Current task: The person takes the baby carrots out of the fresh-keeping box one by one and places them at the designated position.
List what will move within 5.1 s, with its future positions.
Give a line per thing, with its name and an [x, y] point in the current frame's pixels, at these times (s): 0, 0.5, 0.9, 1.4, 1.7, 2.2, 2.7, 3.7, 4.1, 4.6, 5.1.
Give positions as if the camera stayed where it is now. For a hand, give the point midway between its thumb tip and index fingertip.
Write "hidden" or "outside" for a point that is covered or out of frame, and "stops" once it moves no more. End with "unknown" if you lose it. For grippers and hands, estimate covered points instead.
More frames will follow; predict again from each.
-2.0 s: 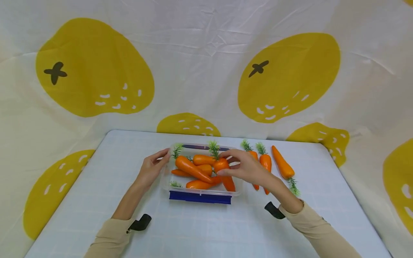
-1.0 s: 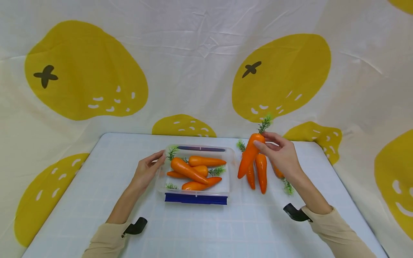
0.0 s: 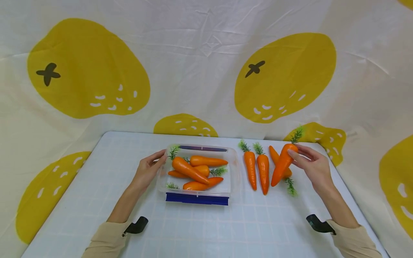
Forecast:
orange toy carrot: [283, 163] [295, 167] [300, 171] [297, 174] stops
right hand: [295, 150] [304, 154] [307, 157] [301, 160] [297, 162] [294, 163] [297, 163] [288, 154] [271, 151] [247, 151] [225, 152]

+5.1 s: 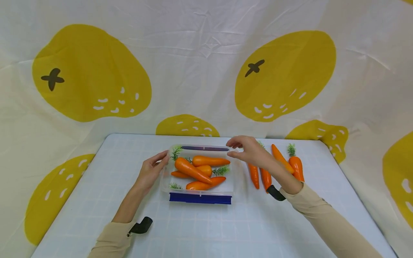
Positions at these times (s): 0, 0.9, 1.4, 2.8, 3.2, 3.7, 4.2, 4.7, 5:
orange toy carrot: [191, 171] [191, 171] [191, 171] [202, 166] [213, 162] [230, 162] [244, 172] [255, 183] [258, 194]
right hand: [227, 152] [193, 160] [183, 167] [193, 161] [206, 155] [226, 152] [242, 160] [255, 172] [259, 183]

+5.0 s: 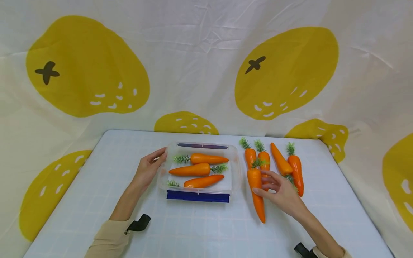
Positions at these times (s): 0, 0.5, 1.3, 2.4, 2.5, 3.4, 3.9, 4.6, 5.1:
orange toy carrot: [257, 193] [258, 209] [255, 213] stops
right hand: [257, 182] [256, 194] [256, 198] [239, 169] [235, 167] [205, 161] [194, 162] [191, 174] [195, 178]

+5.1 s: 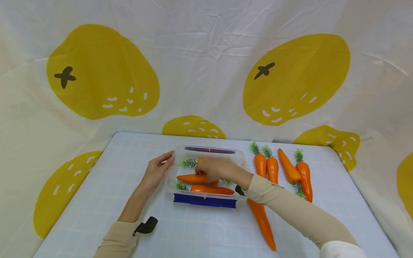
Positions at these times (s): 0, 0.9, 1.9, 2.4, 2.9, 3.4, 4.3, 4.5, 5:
orange toy carrot: [199, 179] [209, 166] [239, 146] [260, 149] [275, 166] [280, 192] [277, 209] [275, 210] [277, 216]
right hand: [202, 182] [209, 171] [237, 150] [259, 150] [277, 168] [282, 192] [276, 210] [274, 211] [274, 202]

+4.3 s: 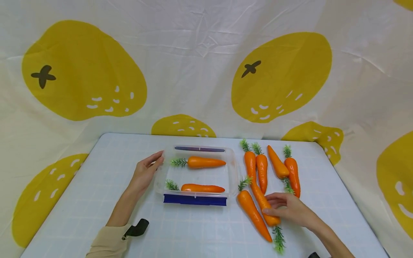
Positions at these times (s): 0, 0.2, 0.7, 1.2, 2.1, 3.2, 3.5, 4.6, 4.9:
orange toy carrot: [202, 188] [202, 188] [202, 188] [202, 188] [202, 188] [201, 189] [200, 190] [208, 181] [213, 171]
right hand: [265, 206] [264, 207] [263, 199] [250, 180] [203, 176] [190, 191] [191, 192] [196, 178] [204, 166]

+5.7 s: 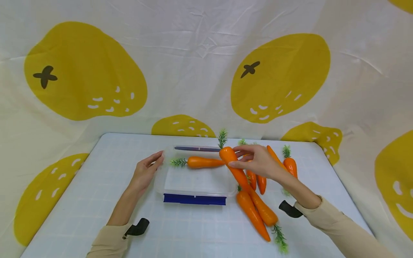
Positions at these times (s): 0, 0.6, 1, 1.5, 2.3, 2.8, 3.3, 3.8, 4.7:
orange toy carrot: [235, 168] [256, 177] [268, 187] [278, 199] [280, 205] stops
right hand: [231, 159] [256, 168] [268, 178] [279, 188] [279, 196] [278, 188] [268, 176] [251, 161] [214, 154]

